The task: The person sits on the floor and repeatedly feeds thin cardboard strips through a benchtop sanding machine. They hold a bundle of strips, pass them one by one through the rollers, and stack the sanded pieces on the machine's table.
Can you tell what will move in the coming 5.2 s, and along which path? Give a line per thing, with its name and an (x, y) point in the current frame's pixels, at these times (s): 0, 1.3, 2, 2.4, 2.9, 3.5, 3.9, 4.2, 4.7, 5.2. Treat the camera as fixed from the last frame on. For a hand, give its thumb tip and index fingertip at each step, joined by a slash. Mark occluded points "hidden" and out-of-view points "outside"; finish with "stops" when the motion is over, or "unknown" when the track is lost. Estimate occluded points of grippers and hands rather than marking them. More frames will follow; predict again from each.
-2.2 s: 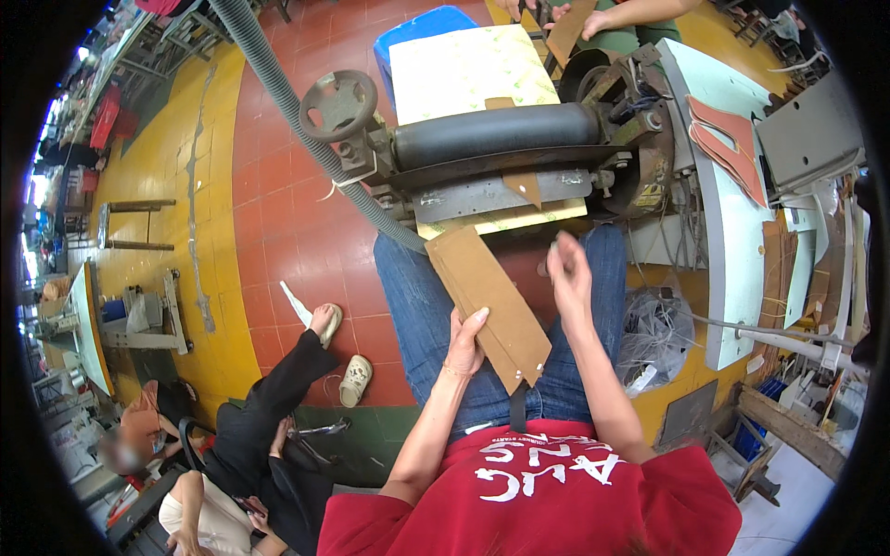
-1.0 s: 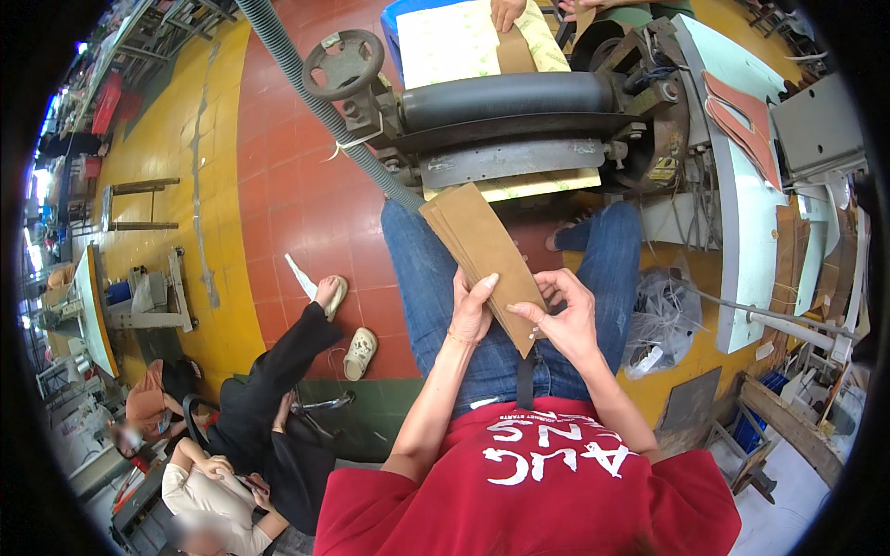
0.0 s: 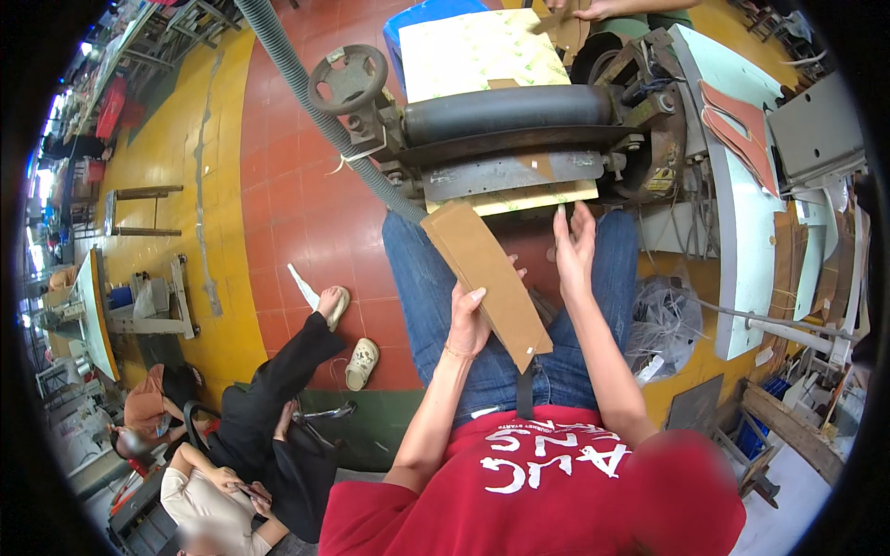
brown cardboard strip: hidden hidden (533, 213) (533, 179) (495, 64) (495, 64) hidden hidden hidden hidden
brown cardboard strip: hidden hidden hidden hidden hidden (537, 205) (479, 41) stops
brown cardboard strip: hidden hidden hidden hidden hidden hidden (498, 267) (536, 217) (499, 61) (499, 61)
right hand: (557, 210)/(578, 203) (576, 207)/(574, 204) (550, 235)/(555, 229) (559, 178)/(572, 172) (523, 298)/(536, 279) (557, 210)/(559, 206) (528, 305)/(534, 288) (556, 238)/(552, 236) (552, 228)/(566, 214) (549, 274)/(557, 257)

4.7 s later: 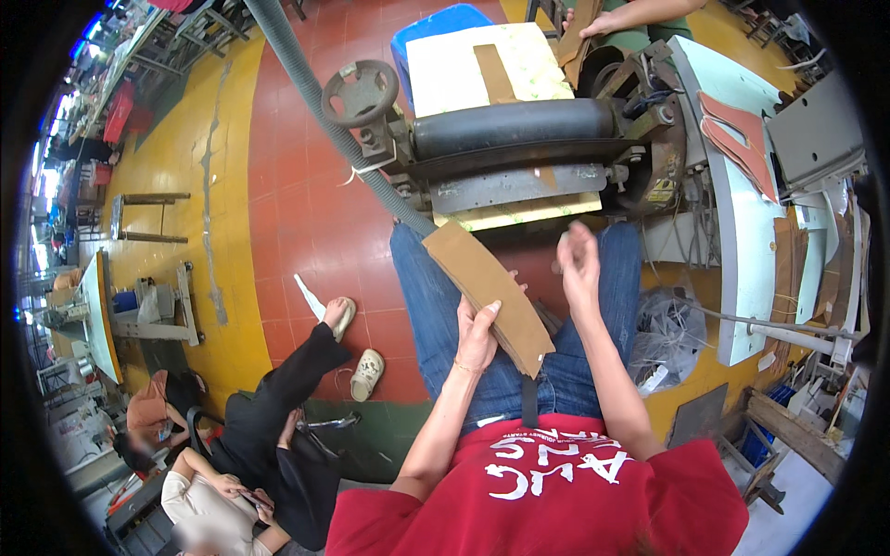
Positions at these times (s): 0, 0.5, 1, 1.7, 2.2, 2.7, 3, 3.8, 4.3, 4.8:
brown cardboard strip: hidden (539, 255) (541, 190) (505, 85) hidden hidden hidden hidden hidden hidden
brown cardboard strip: hidden hidden hidden (544, 225) (527, 152) (508, 88) (508, 88) hidden hidden hidden
brown cardboard strip: hidden hidden hidden hidden hidden (540, 226) (542, 204) (514, 89) hidden hidden
brown cardboard strip: hidden hidden hidden hidden hidden hidden hidden hidden (523, 267) (549, 205)
left hand: (498, 302)/(497, 271) (485, 288)/(486, 268) (488, 302)/(494, 273) (478, 290)/(486, 268) (492, 295)/(494, 272) (481, 289)/(493, 270) (477, 298)/(494, 270) (490, 287)/(494, 263) (492, 288)/(487, 269) (474, 297)/(472, 279)
right hand: (557, 240)/(570, 226) (554, 285)/(562, 268) (572, 190)/(586, 192) (561, 252)/(557, 254) (579, 243)/(559, 246) (565, 255)/(563, 253) (557, 216)/(554, 212) (514, 333)/(537, 287) (550, 299)/(561, 286) (569, 210)/(565, 210)

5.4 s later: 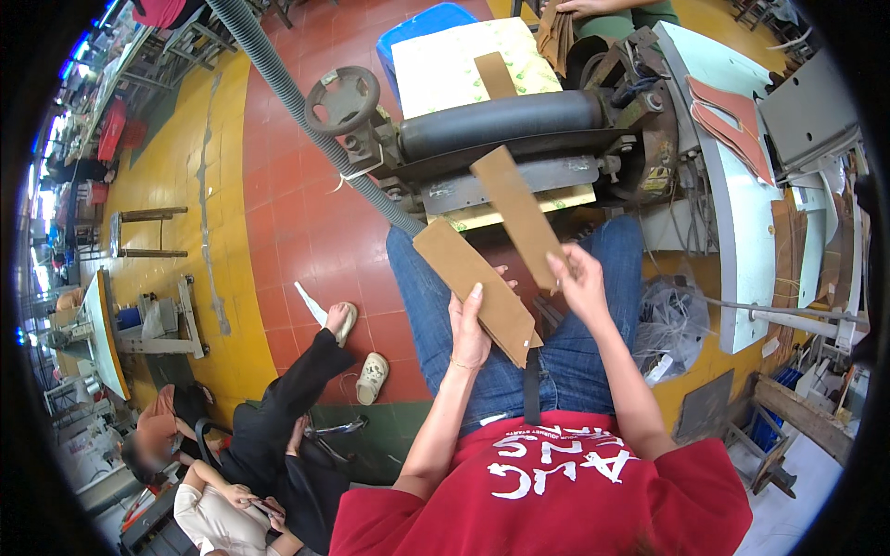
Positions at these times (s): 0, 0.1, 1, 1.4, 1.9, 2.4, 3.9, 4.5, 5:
brown cardboard strip: (519, 217) (527, 215) (491, 75) (491, 75) (491, 75) hidden hidden hidden hidden
brown cardboard strip: hidden hidden (502, 259) (528, 230) (497, 80) (497, 80) hidden hidden hidden
brown cardboard strip: hidden hidden hidden hidden hidden (501, 261) (489, 69) hidden hidden
brown cardboard strip: hidden hidden hidden hidden hidden hidden (525, 219) (491, 75) (491, 75)
left hand: (481, 288)/(485, 268) (465, 290)/(477, 266) (484, 281)/(477, 266) (471, 291)/(472, 276) (471, 295)/(483, 274) (487, 279)/(480, 262) (461, 277)/(482, 258) (486, 276)/(483, 260) (475, 279)/(484, 255)
right hand: (551, 256)/(549, 256) (553, 242)/(551, 248) (538, 287)/(537, 278) (552, 250)/(546, 252) (553, 297)/(545, 315) (525, 296)/(533, 283) (553, 251)/(553, 249) (542, 266)/(537, 259) (552, 254)/(549, 251)

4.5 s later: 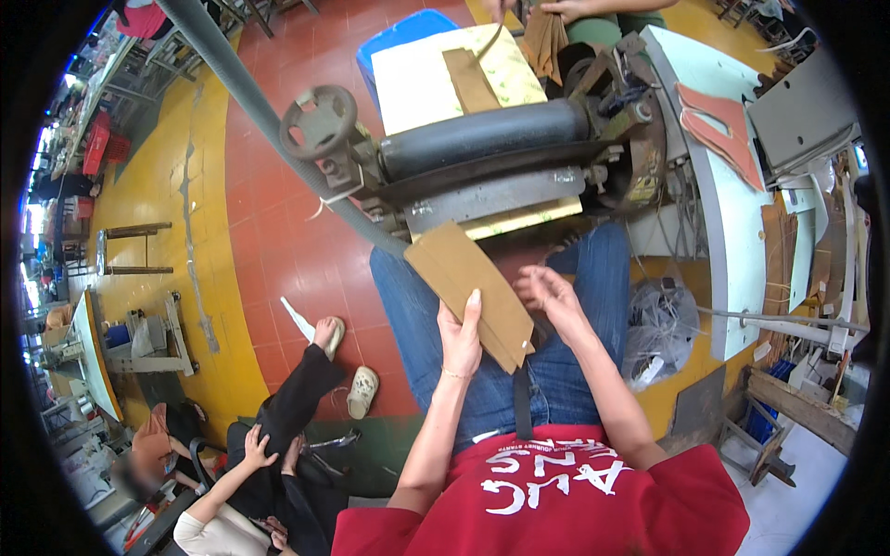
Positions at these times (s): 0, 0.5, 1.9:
brown cardboard strip: hidden (516, 245) (475, 90)
left hand: (473, 294)/(469, 277) (462, 298)/(470, 273) (477, 299)/(487, 289)
right hand: (529, 280)/(524, 273) (539, 267)/(536, 263) (539, 204)/(545, 199)

